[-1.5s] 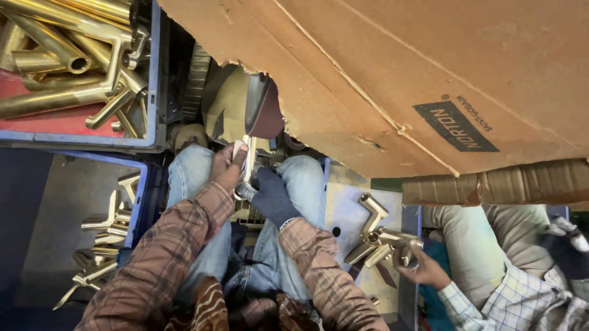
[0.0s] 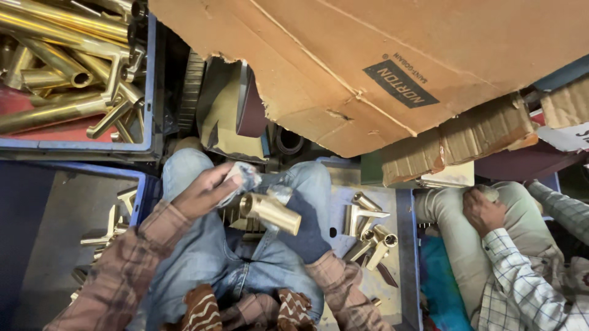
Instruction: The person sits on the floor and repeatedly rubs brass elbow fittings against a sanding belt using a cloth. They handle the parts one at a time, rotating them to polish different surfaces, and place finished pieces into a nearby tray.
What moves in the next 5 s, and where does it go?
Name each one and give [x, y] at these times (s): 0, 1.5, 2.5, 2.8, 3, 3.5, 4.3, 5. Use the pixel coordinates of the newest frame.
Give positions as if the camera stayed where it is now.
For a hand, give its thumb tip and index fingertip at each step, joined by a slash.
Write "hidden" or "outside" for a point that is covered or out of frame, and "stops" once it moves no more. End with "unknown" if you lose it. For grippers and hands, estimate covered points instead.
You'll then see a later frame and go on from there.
brass elbow fitting: [271, 211] [270, 144] [273, 147] [275, 145] [271, 146] [264, 144] [268, 143] [309, 205]
small grey-white cloth: [241, 177] [250, 154] [249, 153] [248, 152] [249, 153] [251, 156] [249, 159] [251, 202]
left hand: [240, 182]/[253, 173] [254, 152]/[256, 149] [253, 148]/[256, 148] [252, 147]/[256, 148] [252, 147]/[256, 149] [250, 146]/[255, 150] [247, 149]/[254, 155] [247, 216]/[256, 190]
right hand: [301, 219]/[298, 191] [294, 158]/[287, 137] [300, 145]/[299, 126] [300, 141]/[300, 122] [300, 139]/[299, 121] [297, 134]/[298, 117] [287, 134]/[288, 118] [275, 229]/[288, 205]

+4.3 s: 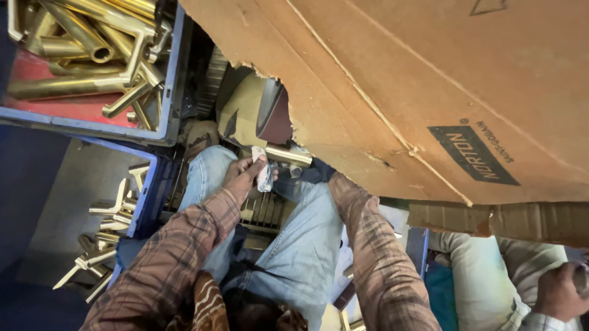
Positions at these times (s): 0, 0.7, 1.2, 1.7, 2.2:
brass elbow fitting: [286, 155] [323, 243] [298, 263] [264, 261] [199, 258]
small grey-white cloth: [263, 169] [261, 234] [253, 283] [240, 302] [191, 304]
left hand: [263, 160]/[270, 165] [256, 252]/[268, 219] [250, 286]/[263, 274] [245, 289]/[262, 281] [192, 294]/[211, 277]
right hand: [308, 148]/[312, 131] [283, 263]/[300, 240] [271, 254]/[287, 228] [261, 248]/[279, 226] [191, 257]/[205, 227]

